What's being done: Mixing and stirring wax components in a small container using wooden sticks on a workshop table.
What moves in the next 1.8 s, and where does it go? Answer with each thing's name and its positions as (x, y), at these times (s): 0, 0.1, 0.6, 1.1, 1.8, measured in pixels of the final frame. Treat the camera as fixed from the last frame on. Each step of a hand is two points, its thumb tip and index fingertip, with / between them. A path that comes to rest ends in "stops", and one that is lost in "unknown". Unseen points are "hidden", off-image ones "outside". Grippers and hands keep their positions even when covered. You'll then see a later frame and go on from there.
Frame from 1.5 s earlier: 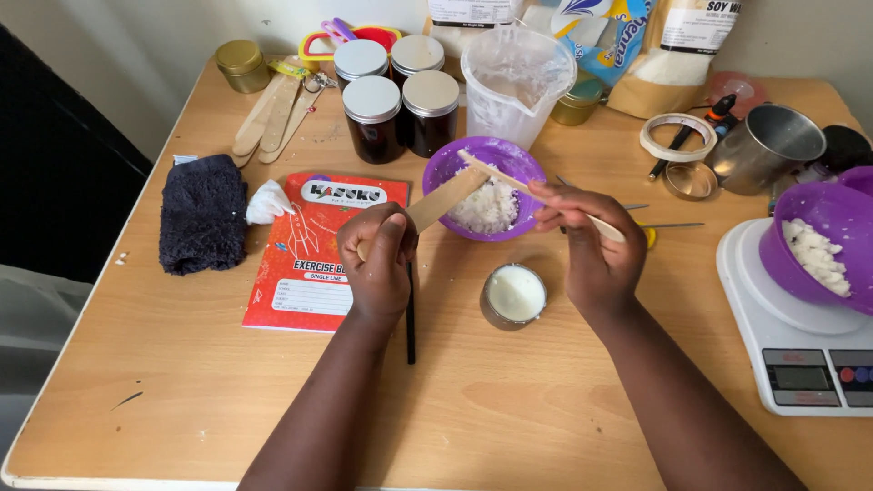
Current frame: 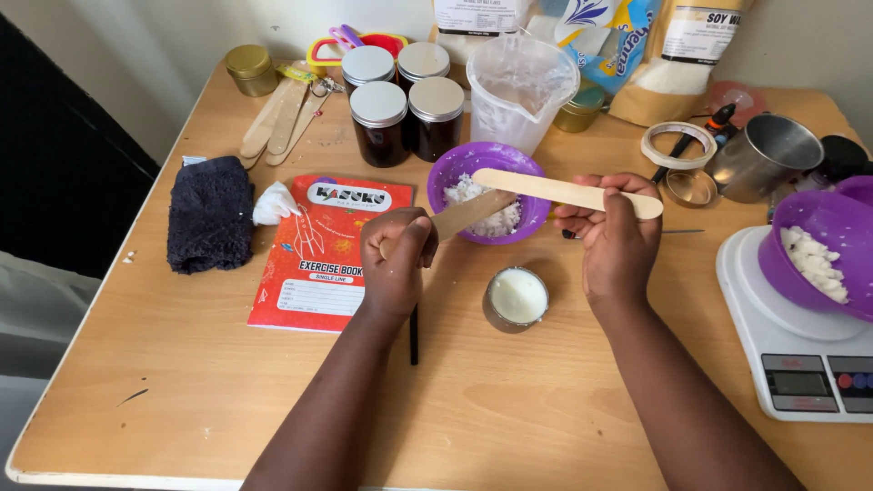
darker wooden stirring stick: (447, 221) (444, 220) (434, 205) stops
pale wooden stirring stick: (567, 194) (575, 195) (603, 186) (628, 221) (588, 249)
left hand: (433, 222)/(422, 267) (430, 219)/(422, 267) (396, 192)/(407, 216) (397, 194)/(324, 188) (522, 343)/(501, 280)
right hand: (612, 190)/(615, 184) (622, 193)/(626, 187) (666, 178)/(676, 173) (742, 176)/(704, 171) (647, 208)/(584, 215)

